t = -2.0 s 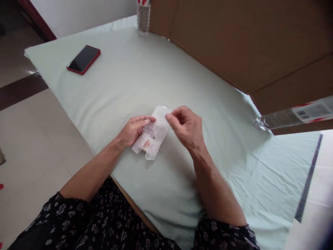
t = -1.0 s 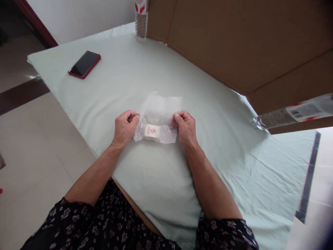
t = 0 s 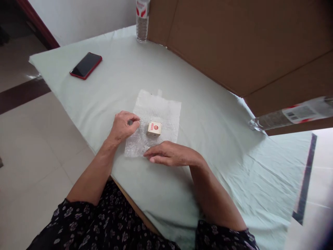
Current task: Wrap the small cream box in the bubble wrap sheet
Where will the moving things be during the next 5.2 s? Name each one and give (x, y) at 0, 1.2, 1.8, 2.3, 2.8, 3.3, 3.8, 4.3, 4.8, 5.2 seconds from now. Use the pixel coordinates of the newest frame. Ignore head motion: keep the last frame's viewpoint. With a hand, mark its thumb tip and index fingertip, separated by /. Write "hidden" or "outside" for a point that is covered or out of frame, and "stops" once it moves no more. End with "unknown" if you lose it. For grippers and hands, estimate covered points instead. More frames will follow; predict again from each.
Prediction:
small cream box: (154, 129) (154, 129) (154, 129) (154, 129) (154, 129) (172, 120) (156, 127) stops
left hand: (139, 122)/(140, 123) (144, 130)/(145, 119) (145, 127)/(145, 116) (151, 139)/(147, 119) (151, 141)/(147, 118) (148, 134)/(146, 116) (142, 129)/(145, 116) (142, 129)/(147, 116) (141, 129)/(146, 115) (141, 131)/(142, 118)
right hand: (150, 161)/(146, 162) (177, 118)/(176, 109) (164, 125)/(162, 117) (168, 125)/(164, 117) (189, 119)/(199, 103) (173, 125)/(173, 110) (157, 134)/(157, 120) stops

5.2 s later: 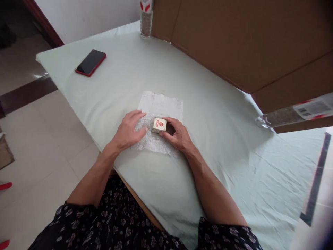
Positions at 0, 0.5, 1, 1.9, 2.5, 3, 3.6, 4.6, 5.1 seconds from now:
bubble wrap sheet: (158, 124) (158, 124) (160, 115) (160, 117) (160, 118) (159, 118) (158, 118) (161, 118) (166, 116)
left hand: (145, 127)/(146, 114) (143, 144)/(151, 138) (155, 130)/(155, 131) (157, 127)/(155, 130) (158, 127)/(155, 128) (145, 126)/(146, 118) (140, 128)/(133, 120) (148, 124)/(143, 126) (152, 132)/(161, 131)
right hand: (159, 131)/(160, 119) (159, 132)/(160, 118) (178, 126)/(170, 115) (162, 127)/(166, 130) (167, 126)/(166, 128) (158, 134)/(153, 133) (157, 133)/(152, 132) (155, 133)/(151, 122) (162, 137)/(154, 120)

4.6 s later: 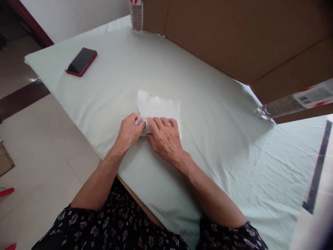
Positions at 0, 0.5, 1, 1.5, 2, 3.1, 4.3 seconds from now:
bubble wrap sheet: (157, 115) (162, 113) (161, 112) (165, 118) (165, 118) (161, 118) (160, 116)
left hand: (143, 122)/(139, 125) (147, 130)/(157, 129) (150, 129)/(154, 132) (152, 130)/(158, 125) (153, 131)/(159, 124) (154, 134)/(161, 127) (157, 131)/(160, 127)
right hand: (151, 131)/(147, 120) (158, 134)/(149, 117) (162, 129)/(151, 118) (181, 131)/(185, 124) (170, 127)/(180, 113) (163, 131)/(163, 116) (167, 112)/(168, 112)

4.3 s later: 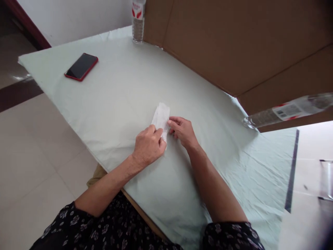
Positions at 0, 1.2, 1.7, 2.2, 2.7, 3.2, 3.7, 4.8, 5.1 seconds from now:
bubble wrap sheet: (161, 124) (161, 140) (159, 146) (162, 141) (162, 139) (163, 136) stops
left hand: (159, 138)/(161, 134) (155, 140)/(159, 130) (150, 145)/(156, 133) (159, 141)/(158, 135) (159, 141)/(156, 129) (162, 142)/(159, 135) (164, 146)/(161, 138) (163, 137)/(158, 131) (163, 137)/(158, 118)
right hand: (168, 120)/(168, 119) (165, 141)/(155, 137) (156, 156)/(153, 137) (165, 138)/(156, 137) (165, 132)/(162, 139) (175, 135)/(172, 129) (164, 138)/(162, 125) (165, 128)/(165, 132) (166, 128)/(162, 131)

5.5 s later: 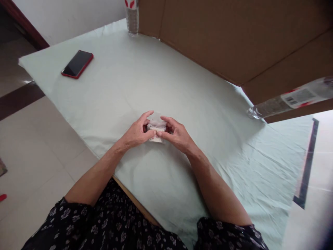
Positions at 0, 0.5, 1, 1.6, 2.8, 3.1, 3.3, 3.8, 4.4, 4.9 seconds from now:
left hand: (155, 132)/(153, 112) (157, 132)/(154, 113) (157, 132)/(154, 112) (157, 128)/(156, 114) (153, 128)/(157, 125) (153, 128)/(157, 125) (153, 128)/(157, 125) (152, 128)/(157, 125) (148, 124)/(150, 120) (148, 125)/(150, 121)
right hand: (156, 132)/(157, 117) (158, 119)/(158, 114) (157, 113)/(158, 111) (160, 118)/(160, 121) (168, 131)/(163, 129) (166, 133)/(162, 131) (167, 133)/(164, 127) (158, 139)/(160, 120) (161, 138)/(162, 126) (160, 135)/(158, 130)

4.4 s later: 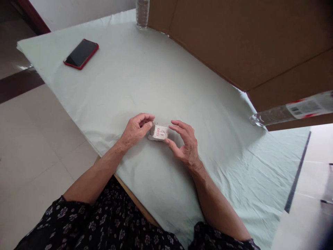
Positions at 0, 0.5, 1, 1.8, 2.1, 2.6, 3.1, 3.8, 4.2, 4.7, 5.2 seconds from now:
small cream box: (160, 133) (159, 132) (159, 133) (161, 135) (161, 139) (161, 145) stops
left hand: (153, 123)/(155, 119) (153, 124)/(155, 120) (157, 130)/(158, 119) (161, 138)/(161, 117) (162, 142)/(164, 115) (163, 135)/(162, 113) (163, 118)/(164, 113) (166, 115)/(163, 118) (164, 115)/(163, 117) (164, 112)/(162, 114) (165, 114)/(163, 109)
right hand: (166, 138)/(168, 126) (164, 135)/(163, 130) (165, 131)/(162, 131) (166, 121)/(165, 124) (170, 114)/(169, 120) (174, 109)/(174, 116) (169, 105)/(171, 111) (172, 103)/(170, 111) (168, 107)/(170, 115) (169, 108)/(169, 114) (170, 107)/(166, 115)

